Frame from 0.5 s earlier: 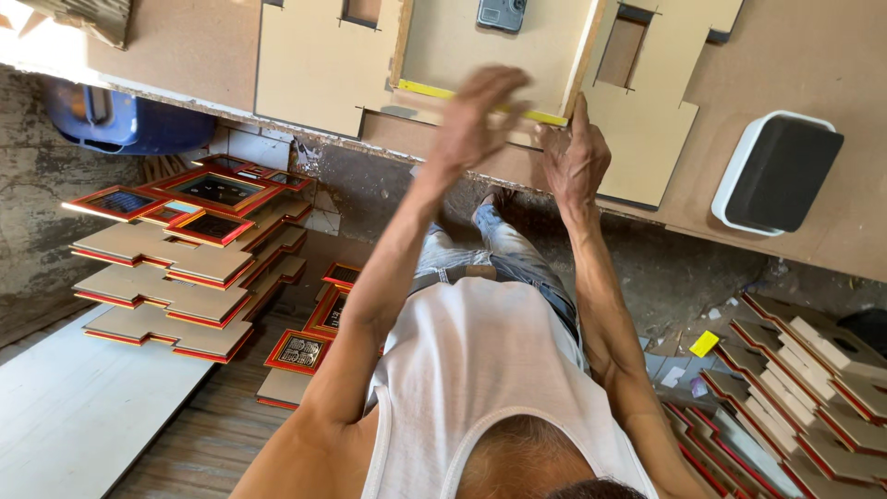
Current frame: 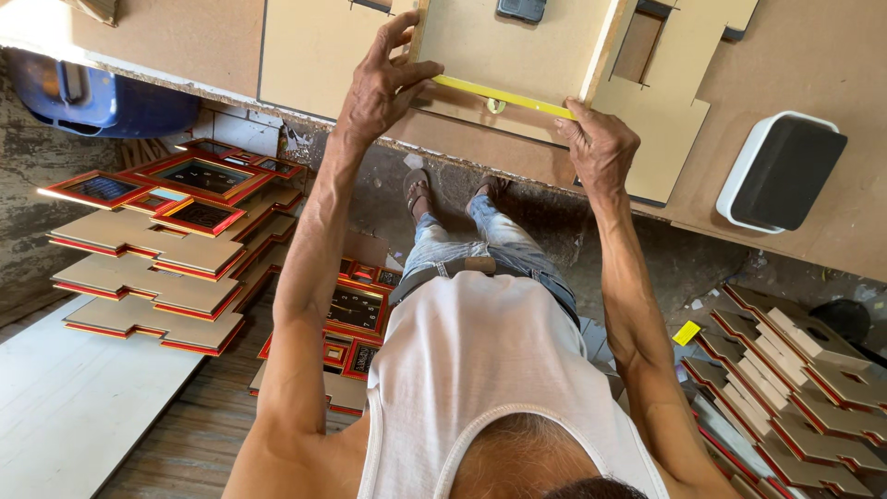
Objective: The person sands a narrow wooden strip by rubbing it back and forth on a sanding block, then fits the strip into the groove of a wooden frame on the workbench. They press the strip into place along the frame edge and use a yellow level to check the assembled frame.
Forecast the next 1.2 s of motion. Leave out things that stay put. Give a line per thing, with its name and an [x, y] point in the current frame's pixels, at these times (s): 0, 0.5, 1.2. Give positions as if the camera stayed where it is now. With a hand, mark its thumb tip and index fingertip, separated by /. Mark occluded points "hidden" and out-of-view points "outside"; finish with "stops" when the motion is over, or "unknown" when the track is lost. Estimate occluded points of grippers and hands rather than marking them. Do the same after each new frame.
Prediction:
left hand: [436, 86]/[439, 66] [465, 90]/[462, 72] [464, 75]/[456, 59]

